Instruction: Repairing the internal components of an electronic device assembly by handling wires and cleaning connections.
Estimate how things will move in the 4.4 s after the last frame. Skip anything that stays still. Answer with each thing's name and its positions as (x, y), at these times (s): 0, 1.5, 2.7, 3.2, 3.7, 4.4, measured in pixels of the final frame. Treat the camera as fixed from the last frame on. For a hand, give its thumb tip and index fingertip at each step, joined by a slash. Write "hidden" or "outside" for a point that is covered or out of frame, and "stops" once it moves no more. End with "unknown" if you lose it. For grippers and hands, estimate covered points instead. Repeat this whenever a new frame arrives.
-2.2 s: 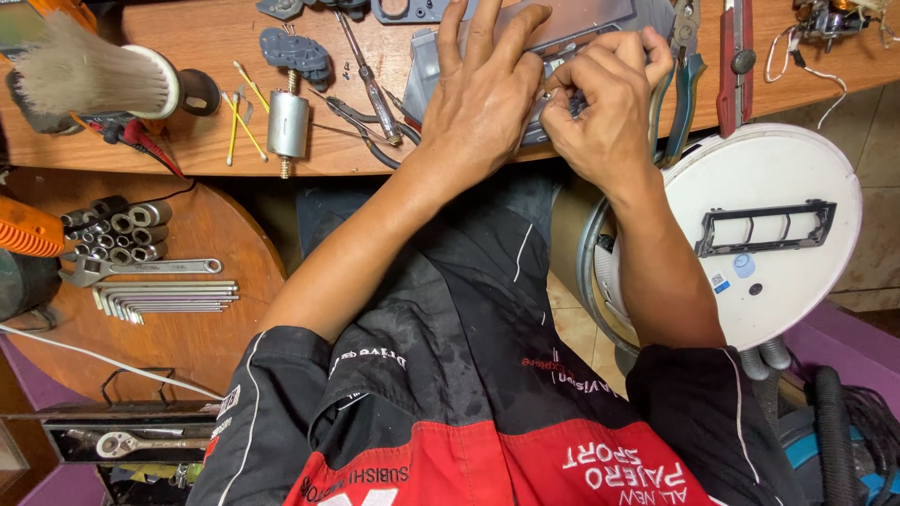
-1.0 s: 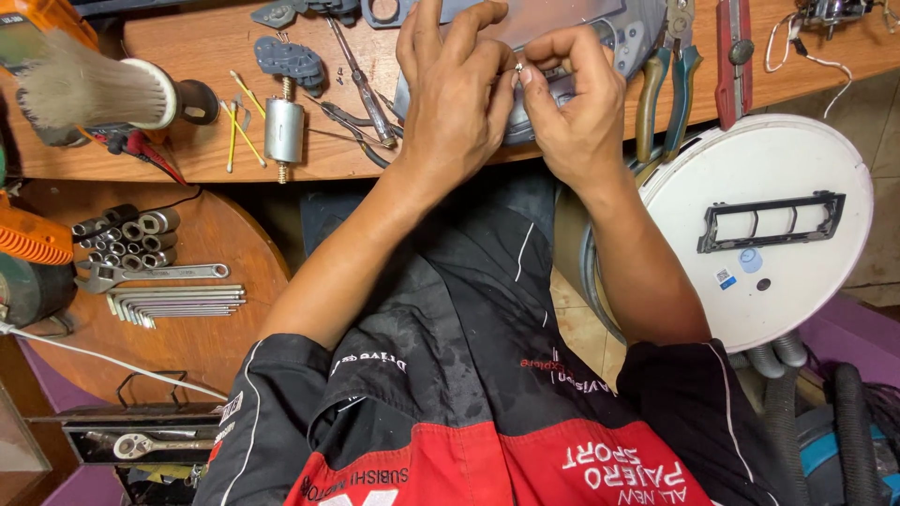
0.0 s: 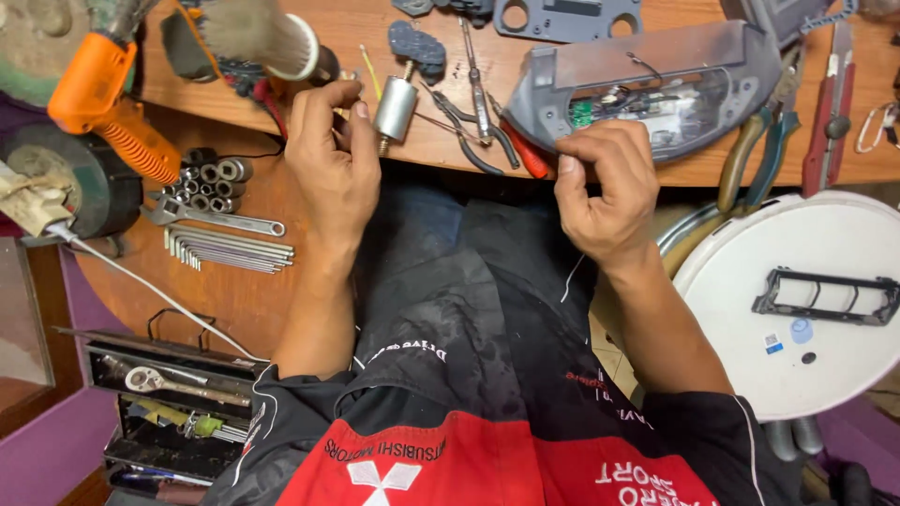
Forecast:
left hand: (354, 107)/(360, 92) (538, 98)/(538, 88) (556, 39)/(560, 30) (564, 71)/(565, 53) (563, 37)/(546, 41) (549, 46)/(549, 48)
right hand: (570, 153)/(563, 146) outside unknown

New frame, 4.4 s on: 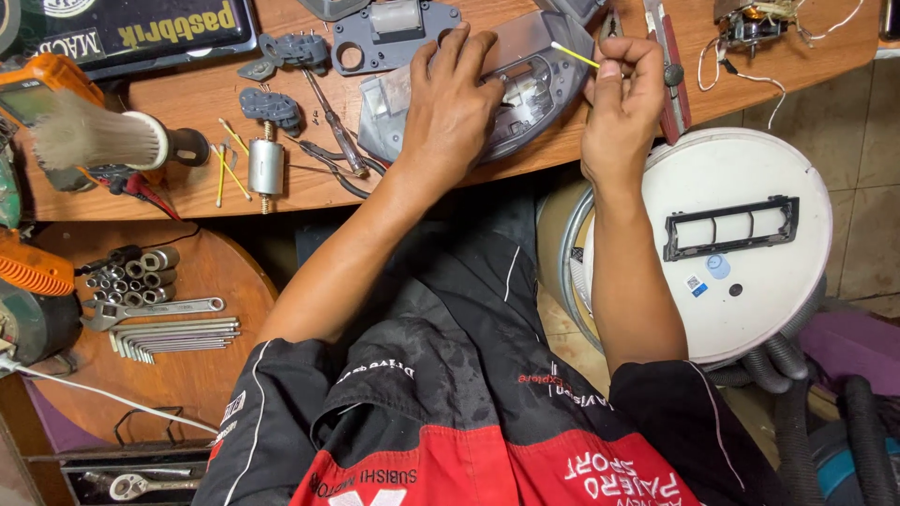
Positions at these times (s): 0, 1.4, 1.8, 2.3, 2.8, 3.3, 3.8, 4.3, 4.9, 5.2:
yellow cotton swab: (581, 58) (521, 123) (522, 121) (525, 119) (529, 122) (531, 122) (538, 110) (531, 118) (538, 117) (539, 114)
left hand: (485, 91)/(486, 91) (497, 114)/(492, 122) (495, 114)/(495, 122) (494, 115)/(496, 123) (496, 117)/(496, 124) (500, 118)/(497, 126) (483, 129)/(493, 107) (490, 128)/(495, 108) (493, 127)/(494, 110) (497, 127)/(497, 109)
right hand: (613, 64)/(607, 48) (519, 121)/(522, 122) (522, 118)/(524, 119) (522, 118)/(523, 121) (522, 118)/(525, 127) (522, 122)/(526, 126) (529, 124)/(512, 112) (511, 123)/(513, 126) stops

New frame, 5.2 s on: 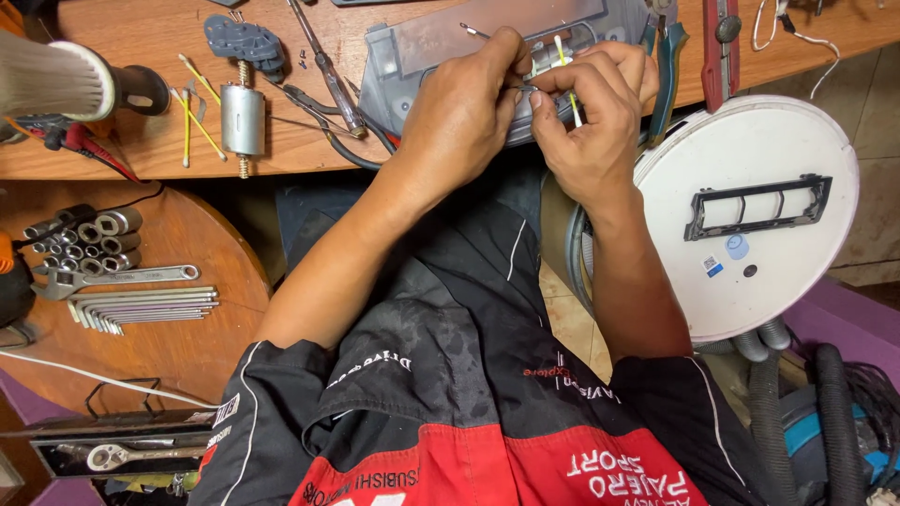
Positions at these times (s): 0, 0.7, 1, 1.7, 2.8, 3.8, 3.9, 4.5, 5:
yellow cotton swab: (568, 80) (573, 80) (569, 81) (579, 97) (571, 95) (565, 102) (571, 96) (567, 103) (570, 95)
left hand: (516, 92)/(518, 71) (521, 93)/(510, 94) (528, 91)/(507, 96) (524, 93)/(514, 90) (525, 94)/(518, 91) (524, 95)/(512, 96) stops
right hand: (536, 91)/(542, 93) (544, 92)/(550, 89) (544, 85)/(551, 93) (566, 95)/(560, 84) (556, 90)/(553, 89) (551, 92)/(548, 92) (556, 88)/(552, 87) (552, 96)/(548, 89) (554, 87)/(551, 80)

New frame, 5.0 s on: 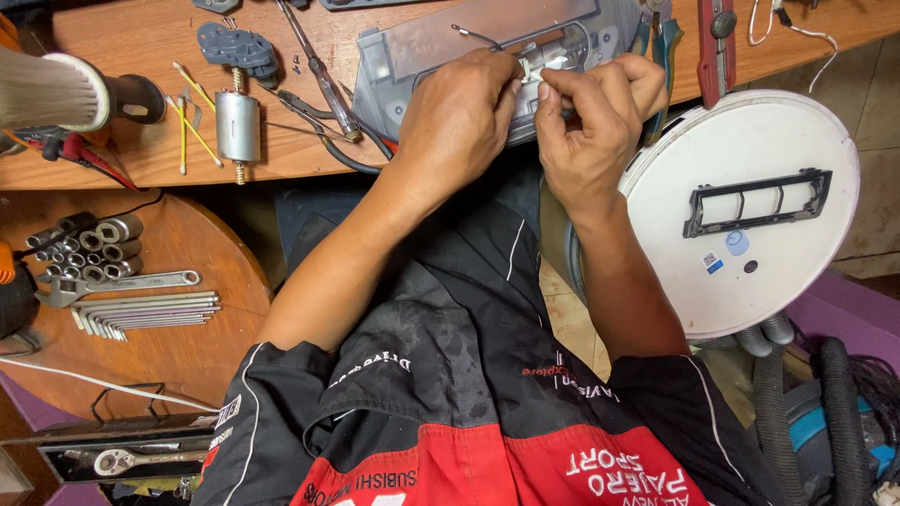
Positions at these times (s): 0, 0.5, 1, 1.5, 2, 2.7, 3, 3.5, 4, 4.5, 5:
thin wire with metal contact: (520, 82) (521, 83) (523, 82) (522, 84) (521, 84) (521, 83) (520, 85) (520, 86) (521, 85) (521, 86) (479, 81)
left hand: (514, 85)/(501, 95) (514, 87)/(503, 93) (516, 87)/(506, 90) (515, 89)/(503, 93) (515, 89)/(505, 92) (514, 91)/(503, 94) (514, 90)/(505, 94) (514, 91)/(504, 95) (515, 92)/(505, 95) (519, 96)/(507, 97) (407, 60)/(409, 50)

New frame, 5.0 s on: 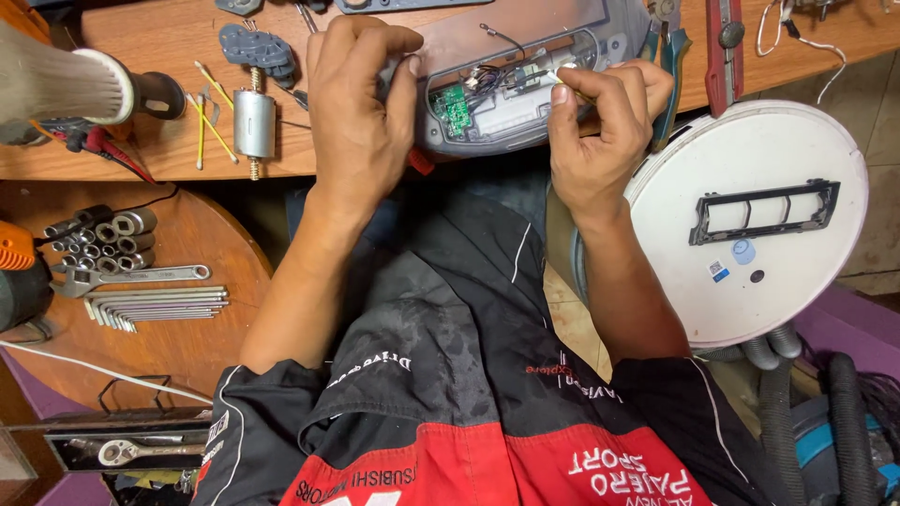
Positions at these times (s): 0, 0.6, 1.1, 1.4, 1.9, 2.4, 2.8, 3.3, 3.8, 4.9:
yellow cotton swab: (581, 86) (575, 95) (532, 65) (556, 69) (541, 72) (546, 72) (542, 72) (554, 72) (552, 83) (560, 90)
thin wire with metal contact: (485, 79) (485, 79) (495, 88) (509, 77) (502, 73) (505, 72) (507, 75) (519, 84) stops
left hand: (420, 56)/(422, 47) (479, 101)/(461, 93) (493, 103)/(478, 85) (506, 112)/(487, 71) (501, 114)/(488, 70) (501, 119)/(493, 69) (500, 121)/(506, 69) (501, 114)/(515, 88) (515, 85)/(509, 92) (515, 89)/(498, 91)
right hand: (564, 86)/(562, 79) (558, 86)/(554, 76) (537, 80)/(502, 71) (559, 85)/(524, 69) (516, 73)/(514, 70) (515, 81)/(515, 67) (512, 85)/(515, 76) (520, 87)/(531, 82) (521, 92)/(530, 97) (545, 88)/(549, 83)

